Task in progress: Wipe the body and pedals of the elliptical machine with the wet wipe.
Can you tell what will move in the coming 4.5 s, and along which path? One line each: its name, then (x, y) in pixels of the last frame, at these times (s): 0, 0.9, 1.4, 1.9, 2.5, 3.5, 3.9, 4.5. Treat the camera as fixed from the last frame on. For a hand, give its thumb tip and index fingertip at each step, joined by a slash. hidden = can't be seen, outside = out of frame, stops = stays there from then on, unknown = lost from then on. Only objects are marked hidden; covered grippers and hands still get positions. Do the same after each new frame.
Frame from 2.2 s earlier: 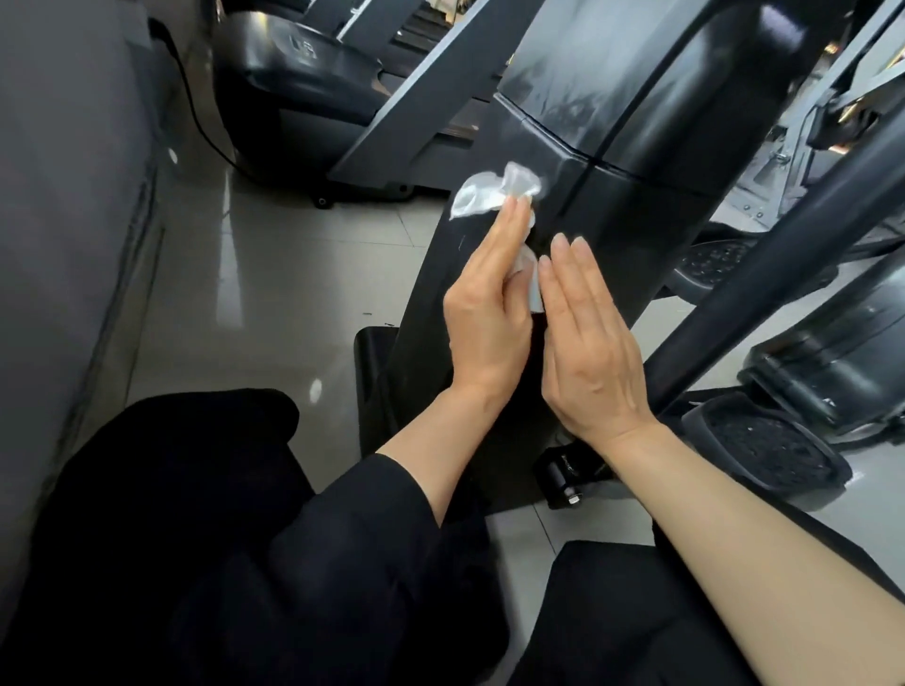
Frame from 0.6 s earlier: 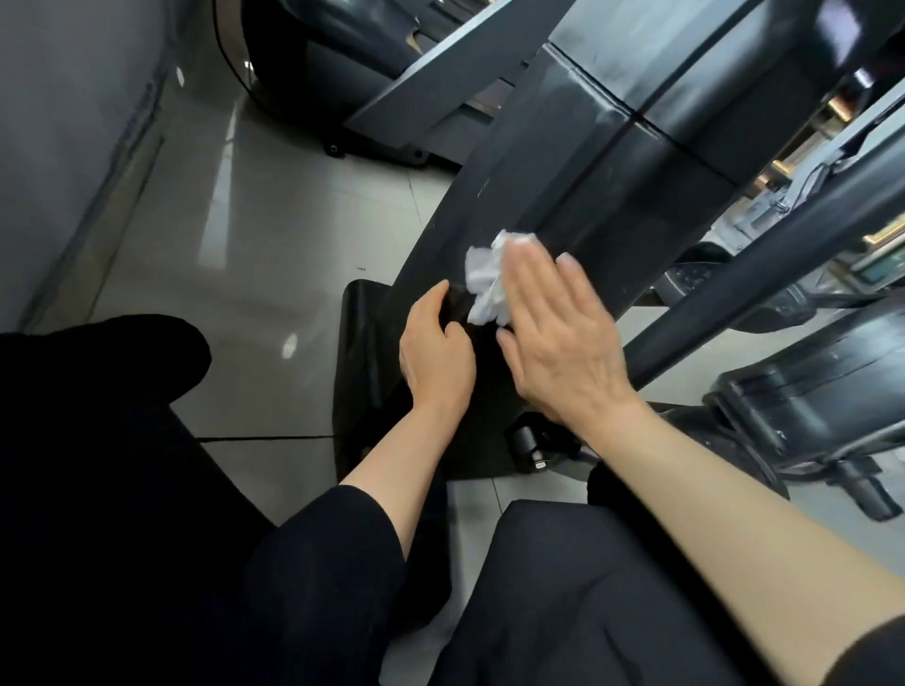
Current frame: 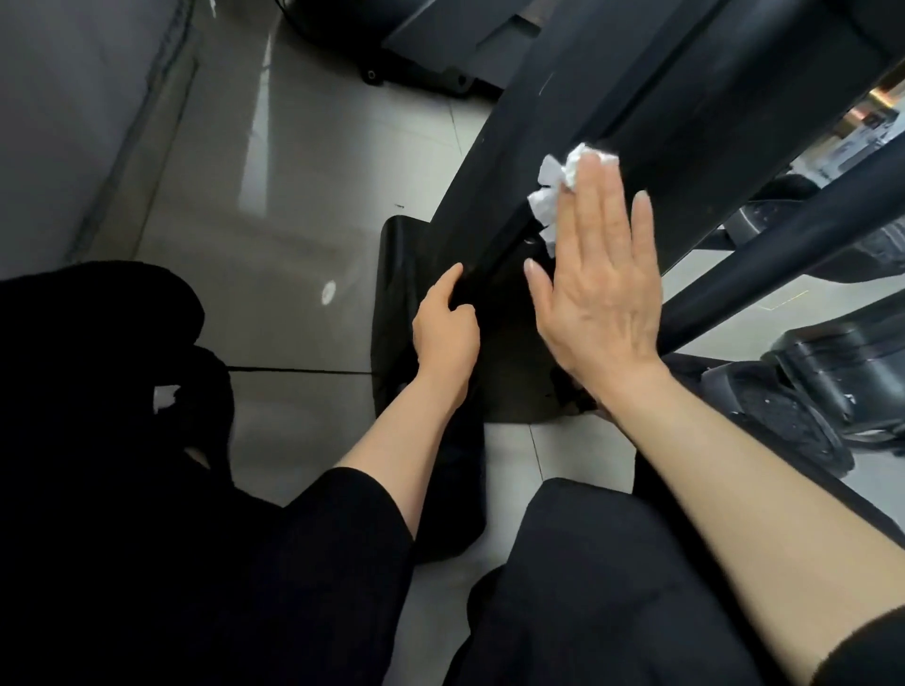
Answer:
white wet wipe: (563, 191) (480, 268) (454, 192) (445, 172) (410, 251) (418, 315) (417, 309) (383, 352)
left hand: (460, 318)/(456, 263) (448, 314)/(458, 269) (431, 299)/(432, 264) (406, 299)/(403, 273) (418, 249)/(421, 242) (431, 334)/(424, 318) (425, 322)/(424, 307) (393, 353)/(396, 352)
right hand: (538, 250)/(581, 171) (485, 308)/(495, 238) (453, 234)/(467, 192) (436, 209)/(445, 165) (473, 273)/(477, 228) (473, 291)/(459, 248) (479, 318)/(453, 265) (419, 330)/(423, 296)

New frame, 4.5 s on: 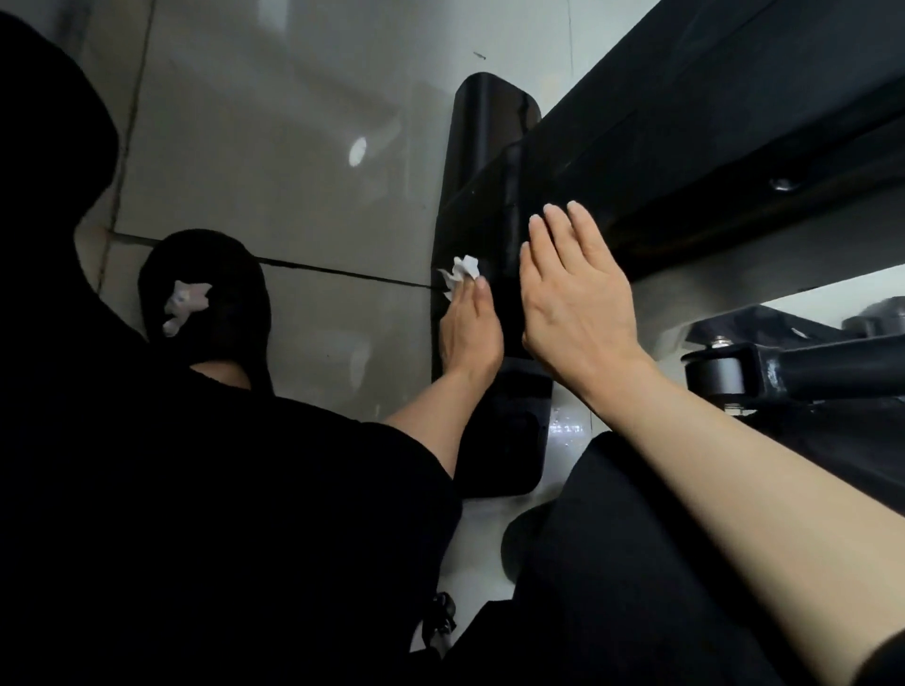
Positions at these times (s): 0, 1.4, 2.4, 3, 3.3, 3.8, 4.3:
white wet wipe: (461, 276) (487, 152) (475, 178) (504, 227) (528, 333) (518, 368) (454, 353)
left hand: (477, 282)/(474, 275) (484, 164)/(490, 167) (484, 189)/(488, 181) (512, 267)/(505, 235) (540, 368)/(528, 332) (424, 382)/(432, 359) (417, 400)/(430, 376)
right hand: (539, 275)/(541, 219) (488, 244)/(498, 231) (518, 283)/(532, 252) (562, 358)/(563, 299) (538, 367)/(521, 359) (525, 380)/(521, 367) (465, 394)/(463, 365)

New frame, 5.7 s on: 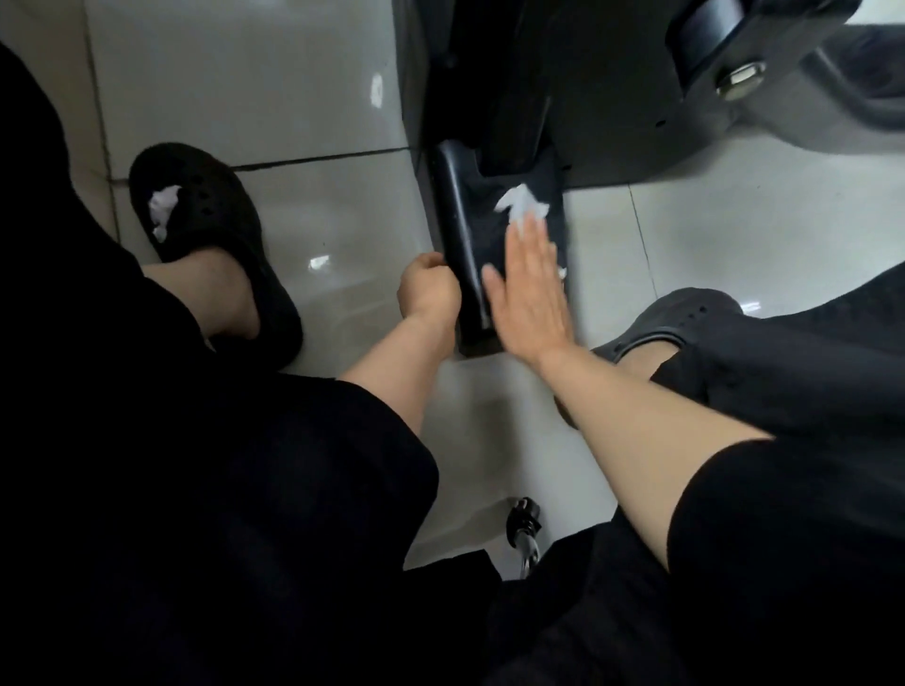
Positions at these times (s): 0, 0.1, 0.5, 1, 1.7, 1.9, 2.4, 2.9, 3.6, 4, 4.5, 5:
white wet wipe: (522, 205) (559, 170) (554, 337) (533, 342) (513, 249) (536, 205) (515, 112) (490, 160) (494, 155) outside outside outside
left hand: (437, 283)/(452, 262) (448, 282)/(459, 263) (470, 289)/(441, 259) (467, 296)/(452, 273) (450, 266)/(449, 239) (447, 234)/(438, 207) (455, 176)/(435, 149) (443, 195)/(431, 166) (481, 173)/(486, 156) (450, 2)/outside outside outside
right hand: (491, 265)/(520, 222) (519, 217)/(556, 186) (557, 321)/(544, 311) (528, 346)/(538, 342) (529, 252)/(528, 240) (535, 223)/(543, 200) (525, 129)/(541, 105) (469, 191)/(465, 176) (509, 162)/(510, 151) outside outside outside

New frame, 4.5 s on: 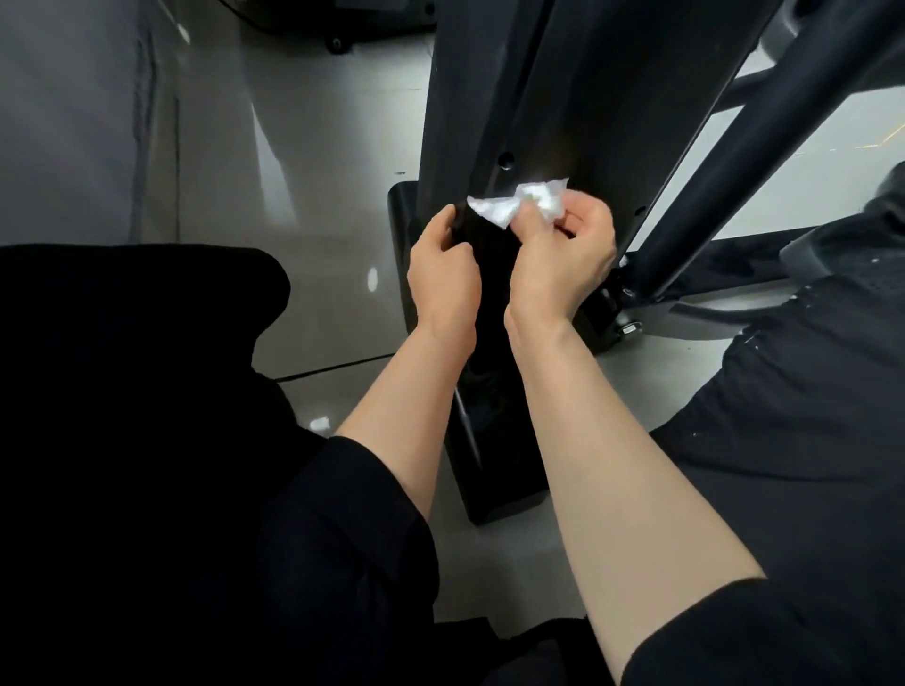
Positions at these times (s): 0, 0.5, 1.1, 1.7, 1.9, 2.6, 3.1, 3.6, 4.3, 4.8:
white wet wipe: (519, 204) (499, 240) (573, 292) (785, 155) (806, 140) (838, 117) outside outside (633, 64) outside
left hand: (461, 264)/(454, 209) (454, 289)/(448, 239) (497, 256)/(498, 240) (688, 152)/(717, 116) (828, 46)/(830, 38) outside/(849, 57) (816, 112)/(747, 37) (752, 174)/(648, 69) (756, 179)/(628, 68) (720, 177)/(627, 19)
right hand: (521, 209)/(544, 203) (519, 250)/(509, 231) (583, 318)/(570, 309) (796, 174)/(807, 140) (808, 147)/(800, 127) (835, 106)/(796, 129) outside (783, 22)/outside (714, 88)/(687, 88) outside

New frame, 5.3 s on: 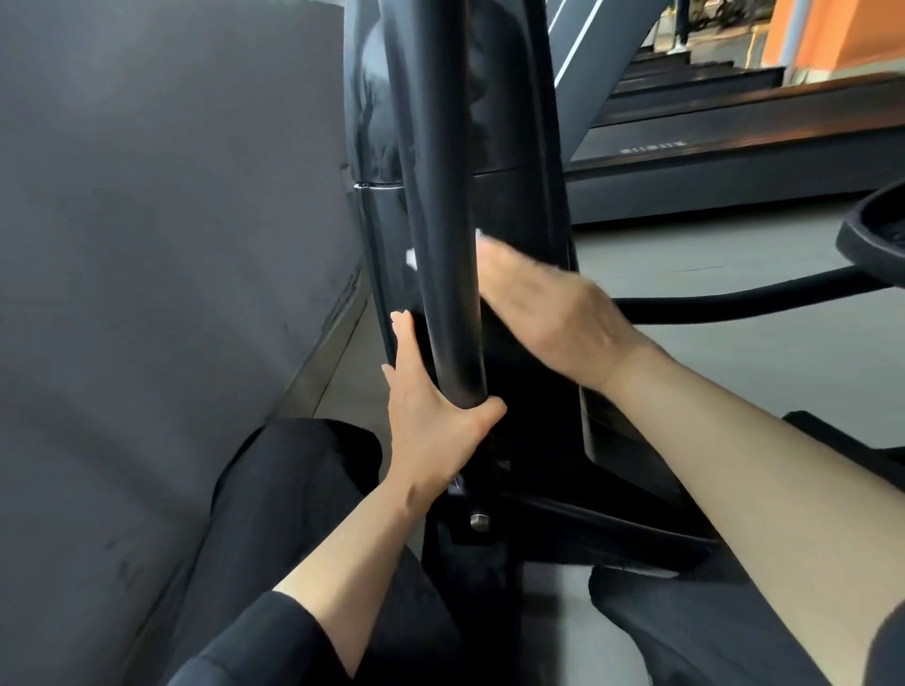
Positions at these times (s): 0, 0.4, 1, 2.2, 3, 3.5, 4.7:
white wet wipe: (478, 240) (489, 181) (481, 304) (464, 421) (549, 431) (531, 399) (554, 496)
left hand: (502, 398)/(427, 310) (499, 401)/(427, 305) (489, 436)/(408, 364) (477, 450)/(411, 396) (459, 444)/(436, 497) (465, 448)/(453, 496) (559, 496)/(556, 517)
right hand: (514, 275)/(475, 248) (567, 203)/(507, 166) (549, 320)/(498, 300) (507, 434)/(472, 401) (606, 451)/(569, 419) (577, 444)/(543, 393) (602, 515)/(553, 498)

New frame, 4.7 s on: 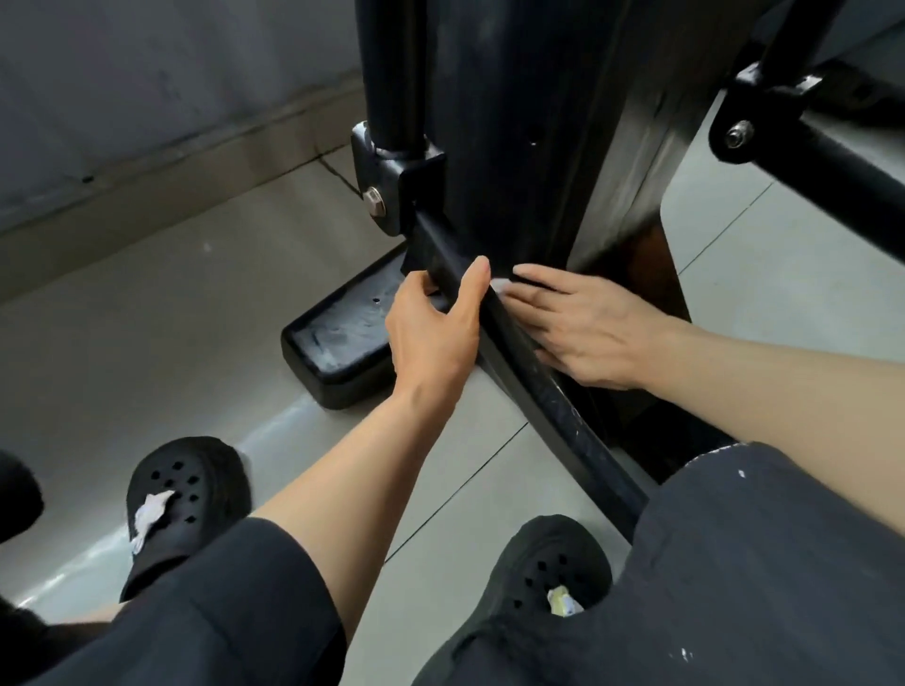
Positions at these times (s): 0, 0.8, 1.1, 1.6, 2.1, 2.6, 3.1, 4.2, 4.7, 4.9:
white wet wipe: (499, 286) (431, 284) (455, 324) (467, 289) (481, 344) (525, 343) (547, 426) (609, 514) (669, 579) (658, 575)
left hand: (479, 254)/(466, 281) (451, 295)/(451, 293) (470, 337)/(465, 336) (473, 316)/(468, 301) (482, 362)/(475, 356) (506, 357)/(491, 330) (481, 312)/(465, 299) (544, 419)/(501, 374) (579, 476)/(595, 430) (595, 477)/(582, 442)
right hand: (527, 340)/(499, 289) (521, 274)/(491, 267) (500, 283)/(487, 256) (478, 275)/(465, 259) (500, 337)/(489, 337) (560, 336)/(543, 331) (543, 392)/(560, 391) (602, 496)/(606, 481) (658, 558)/(669, 547) (681, 553)/(679, 556)

